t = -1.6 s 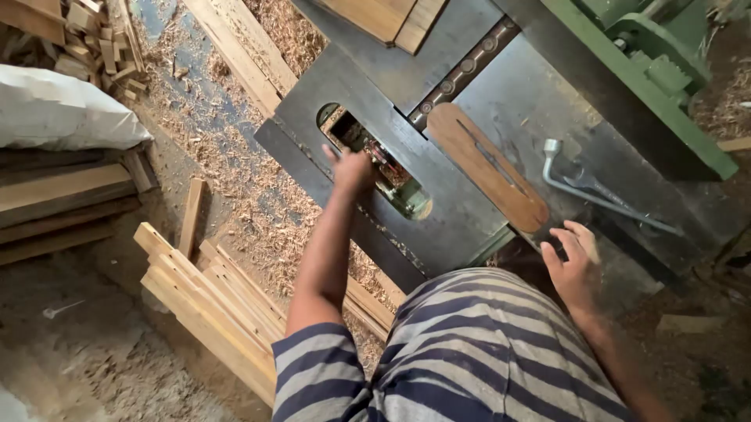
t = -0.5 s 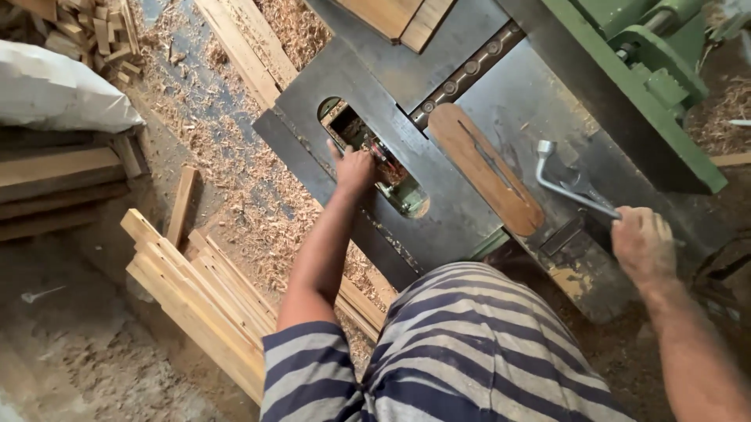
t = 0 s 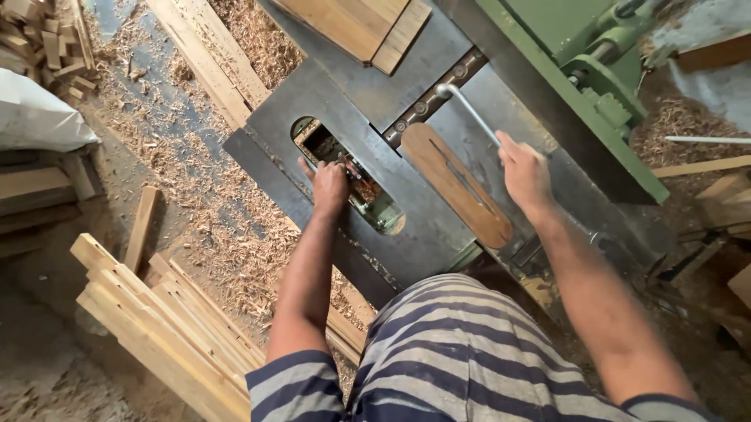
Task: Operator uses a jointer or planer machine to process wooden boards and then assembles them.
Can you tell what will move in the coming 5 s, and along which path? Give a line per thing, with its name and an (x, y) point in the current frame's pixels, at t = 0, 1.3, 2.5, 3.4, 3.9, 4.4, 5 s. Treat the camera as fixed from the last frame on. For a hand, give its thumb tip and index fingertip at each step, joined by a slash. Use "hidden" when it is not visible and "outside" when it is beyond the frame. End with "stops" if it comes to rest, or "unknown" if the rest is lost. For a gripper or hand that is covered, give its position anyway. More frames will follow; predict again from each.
L-shaped socket wrench: (483, 125) (461, 143) stops
open-end spanner: (583, 231) (583, 231) (466, 208) (304, 192) (321, 175) (508, 171) (539, 172)
left hand: (352, 183)/(344, 174) (341, 172)/(344, 172) (344, 172)/(340, 167) (265, 168)/(235, 176) stops
right hand: (502, 150)/(499, 132) (504, 169)/(502, 163) (507, 233)/(499, 225) (314, 172)/(324, 175) (305, 146)/(321, 152) (539, 192)/(538, 194) (469, 252)/(498, 214)

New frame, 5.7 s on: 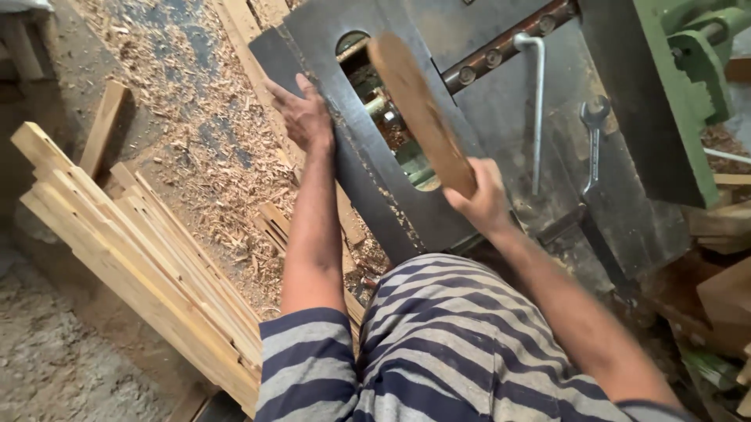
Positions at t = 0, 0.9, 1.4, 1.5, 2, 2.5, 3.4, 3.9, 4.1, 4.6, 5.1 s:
L-shaped socket wrench: (540, 108) (540, 108) (540, 108) (542, 98) (601, 188) (613, 199) (631, 201) stops
open-end spanner: (594, 148) (594, 148) (594, 148) (594, 148) (594, 148) (594, 148) (601, 206) (606, 203) (612, 206) hidden hidden
oval wooden throat plate: (422, 115) (383, 105) (390, 111) stops
black try square: (593, 232) (593, 232) (593, 232) (593, 232) (593, 232) (602, 233) (586, 243) (597, 213) (601, 211) (612, 192) (612, 192)
left hand: (298, 77)/(257, 81) (299, 80)/(262, 86) (300, 75)/(261, 80) (300, 76)/(260, 81) (370, 111)/(359, 97) (578, 235)/(572, 216) (572, 243)/(562, 227) (593, 209)/(575, 203) (599, 212)/(580, 202) outside outside
right hand: (450, 190)/(465, 162) (404, 177)/(425, 134) (523, 136)/(573, 108) (527, 135)/(523, 136) (621, 226)/(634, 223) (653, 246)/(662, 236) (635, 243)/(636, 238) (640, 231)/(662, 216) (657, 243)/(679, 226) outside outside

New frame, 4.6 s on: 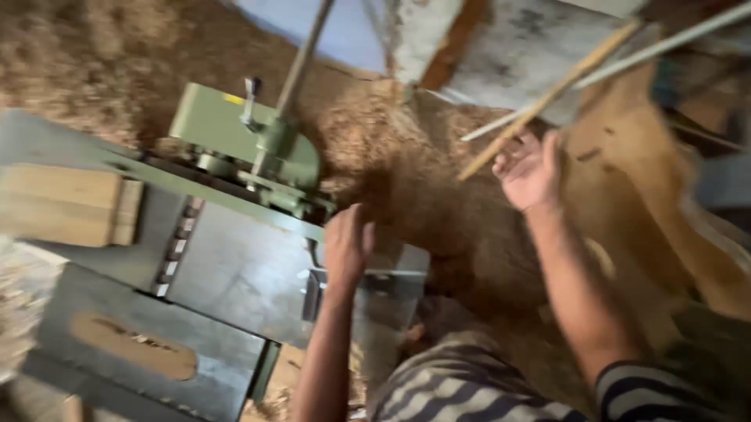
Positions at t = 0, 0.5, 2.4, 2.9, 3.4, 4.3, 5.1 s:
green fence with wooden face: (455, 41) (455, 41) (482, 224) (323, 249) (303, 254) (276, 257) (310, 236)
left hand: (366, 226)/(350, 208) (386, 201)/(363, 201) outside/(305, 378) (154, 419)/(180, 393) (129, 349)/(165, 335) (74, 308)/(119, 315) (72, 263)/(100, 264)
right hand: (516, 134)/(496, 130) (467, 21)/outside (493, 402)/(508, 380) (374, 414)/(368, 369) (299, 401)/(302, 355) (131, 410)/(146, 368) (102, 364)/(123, 309)

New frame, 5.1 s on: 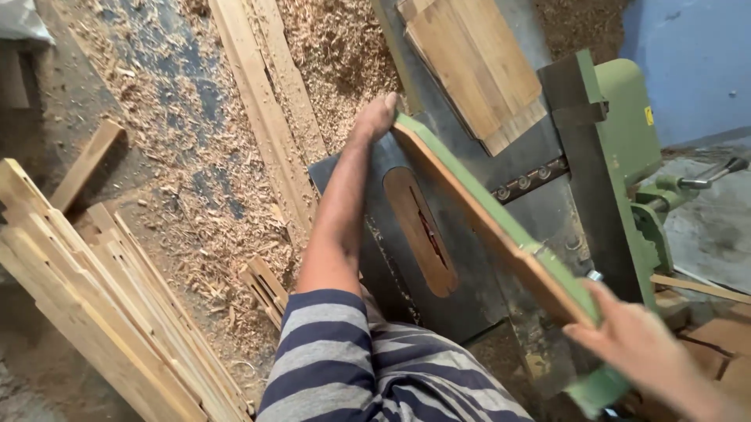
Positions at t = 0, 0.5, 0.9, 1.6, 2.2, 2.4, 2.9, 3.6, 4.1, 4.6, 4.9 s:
green fence with wooden face: (499, 223) (578, 164) (564, 211) (466, 231) (462, 233) (461, 235) (460, 234) (456, 220) (420, 208) (449, 242) (459, 249)
left hand: (393, 93)/(391, 108) (390, 98)/(390, 110) (392, 99)/(393, 113) (393, 112)/(388, 107) (413, 111)/(397, 105) (401, 101)/(393, 109) (417, 108)/(402, 109) (408, 107)/(394, 105) (510, 279)/(514, 270) (503, 352)/(517, 337) (512, 350)/(524, 329)

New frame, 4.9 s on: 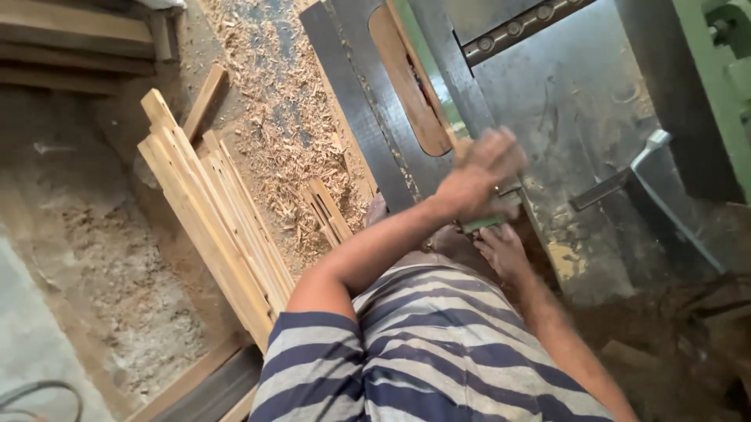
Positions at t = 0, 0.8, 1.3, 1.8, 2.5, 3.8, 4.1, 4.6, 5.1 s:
left hand: (494, 202)/(510, 178) (490, 150)/(447, 123) (485, 145)/(442, 121) (487, 139)/(442, 114) (502, 174)/(467, 157) (498, 171)/(466, 159) (508, 190)/(480, 147) (503, 202)/(503, 192) (498, 202)/(499, 191)
right hand: (481, 230)/(478, 222) (483, 222)/(480, 221) (481, 222)/(479, 222) (484, 214)/(480, 218) (496, 223)/(480, 223) (471, 233)/(477, 223) (472, 233)/(475, 226) (485, 215)/(483, 207) (488, 219)/(482, 217)

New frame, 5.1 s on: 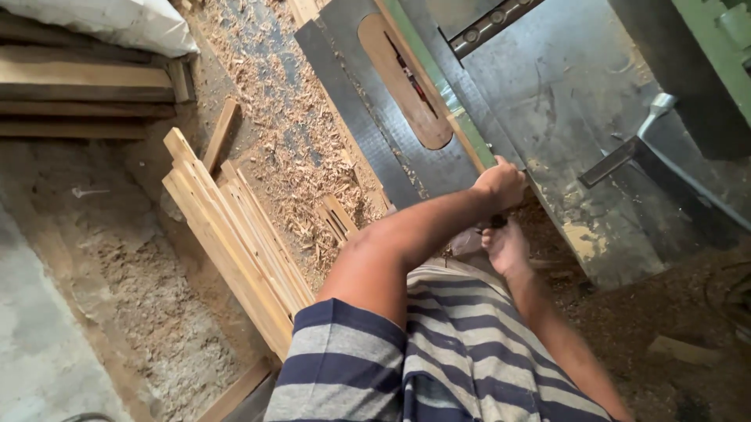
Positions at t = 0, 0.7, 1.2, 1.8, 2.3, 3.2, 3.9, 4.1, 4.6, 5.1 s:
green fence with wooden face: (439, 82) (430, 78) (427, 79) (382, 5) stops
stack of wide wooden boards: outside outside outside outside outside (358, 62) (390, 128) (414, 111) (406, 107) (391, 89)
left hand: (508, 196)/(509, 186) (505, 188)/(503, 180) (504, 188)/(500, 180) (379, 122)/(367, 109) (371, 106)/(349, 97) (339, 118)/(363, 101) (416, 152)/(411, 139) (449, 118)/(409, 114) (424, 100)/(404, 105) (332, 76)/(306, 70)
right hand: (501, 217)/(495, 215) (491, 213)/(482, 216) (474, 219)/(481, 218) (511, 202)/(515, 204) outside (416, 147)/(405, 134) (433, 227)/(441, 175) (441, 188)/(460, 146) (438, 162)/(449, 112) (385, 81)/(396, 25)

